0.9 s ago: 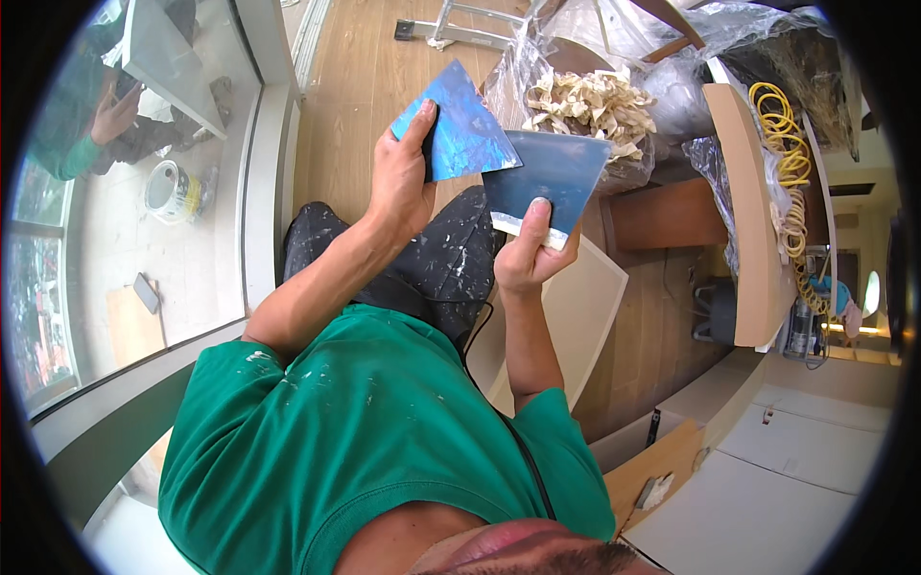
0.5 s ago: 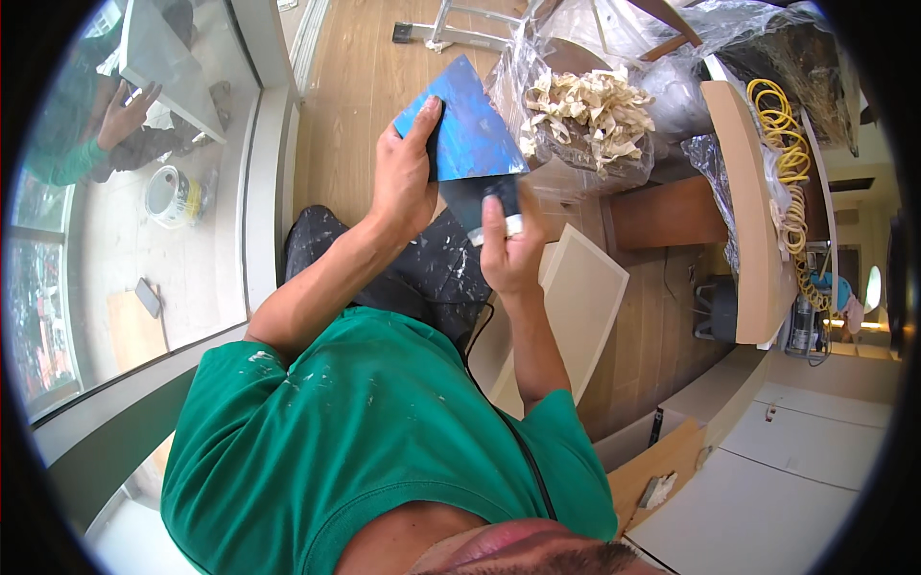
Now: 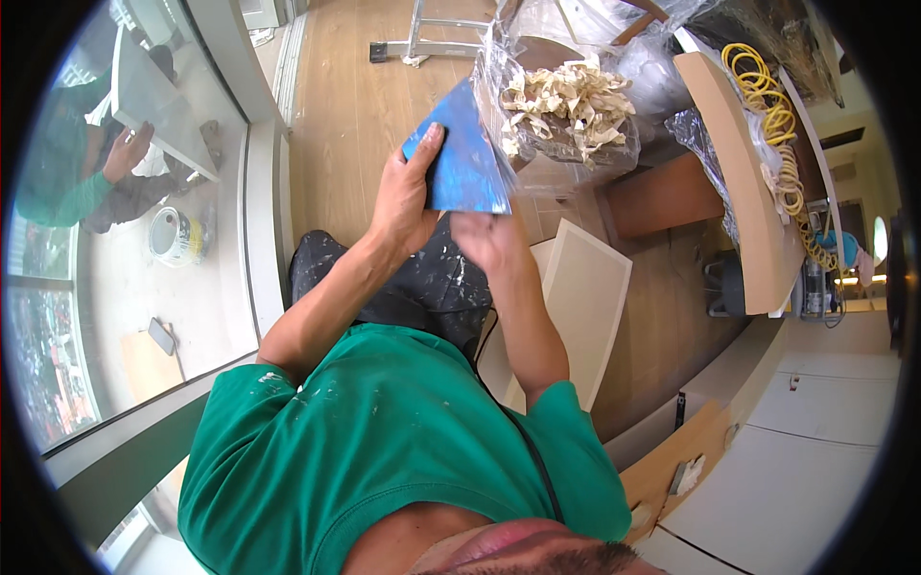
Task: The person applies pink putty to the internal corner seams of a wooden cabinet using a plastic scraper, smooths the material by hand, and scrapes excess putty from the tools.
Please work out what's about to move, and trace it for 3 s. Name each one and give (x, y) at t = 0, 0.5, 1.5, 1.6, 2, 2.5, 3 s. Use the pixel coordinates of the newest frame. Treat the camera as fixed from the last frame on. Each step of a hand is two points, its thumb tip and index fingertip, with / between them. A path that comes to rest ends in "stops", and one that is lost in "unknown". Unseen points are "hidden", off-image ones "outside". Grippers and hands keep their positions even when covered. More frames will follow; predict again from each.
blue steel scraper with dark grip: (460, 155) (414, 168) (400, 148) (401, 148) (425, 188) (448, 157) (457, 120)
steel scraper with white grip: (471, 169) (476, 136) (486, 168) (487, 168) (496, 158) (505, 188) hidden
left hand: (435, 128)/(456, 133) (433, 183)/(430, 184) (377, 150)/(380, 158) (381, 152)/(383, 162) (410, 184)/(406, 193) (412, 137)/(429, 142) (440, 105)/(429, 110)
right hand: (489, 166)/(475, 170) (506, 127)/(493, 120) (506, 168)/(520, 154) (506, 168)/(519, 153) (520, 160)/(526, 148) (505, 212)/(513, 183) (573, 93)/(573, 97)

